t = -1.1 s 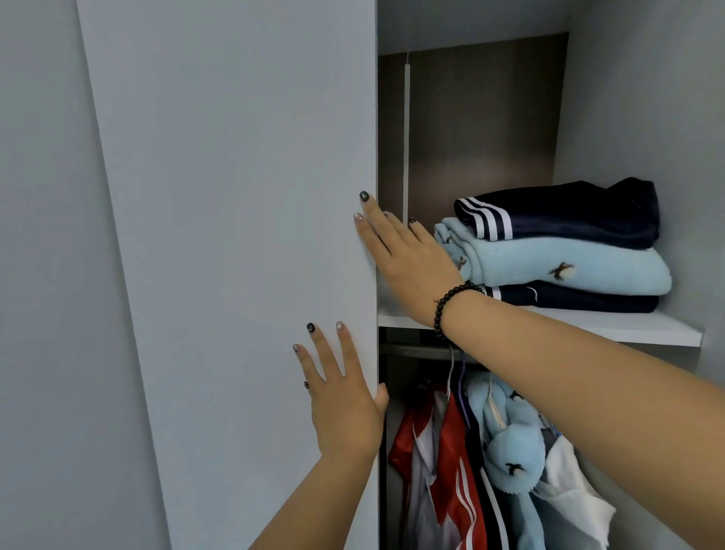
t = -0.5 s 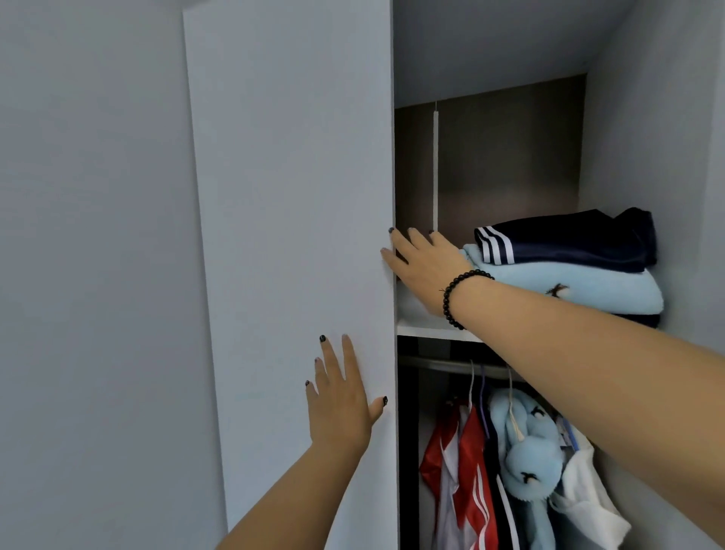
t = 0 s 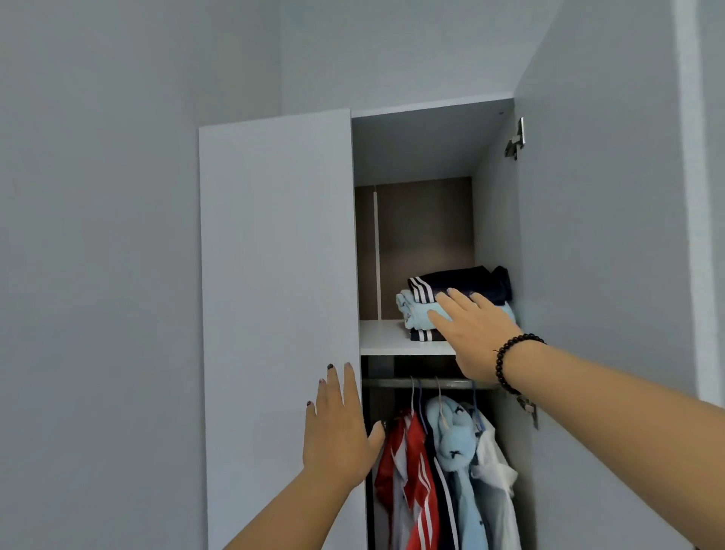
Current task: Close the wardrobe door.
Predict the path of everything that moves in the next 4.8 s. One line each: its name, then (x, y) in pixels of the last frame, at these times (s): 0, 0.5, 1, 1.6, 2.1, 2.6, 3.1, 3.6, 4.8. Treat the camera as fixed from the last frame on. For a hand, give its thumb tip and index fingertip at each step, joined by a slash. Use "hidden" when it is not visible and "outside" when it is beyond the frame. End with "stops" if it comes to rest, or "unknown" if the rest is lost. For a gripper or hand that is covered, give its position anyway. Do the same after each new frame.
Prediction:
glossy white wardrobe door with black handle: (612, 295) (612, 295) (627, 275) (588, 311) (508, 298) (456, 293) (451, 287) (453, 275) (451, 275)
left hand: (385, 414)/(346, 359) (590, 488)/(512, 390) outside/(641, 395) (701, 494)/(637, 423) (508, 463)/(492, 418) (392, 423)/(374, 406) (371, 401)/(342, 363) (365, 385)/(323, 358) (363, 380)/(336, 364)
right hand: (461, 342)/(432, 306) (685, 363)/(655, 320) outside/(696, 318) (689, 347)/(619, 307) (508, 340)/(456, 310) (408, 334)/(374, 308) (385, 330)/(360, 309) (371, 326)/(357, 308) (367, 328)/(355, 306)

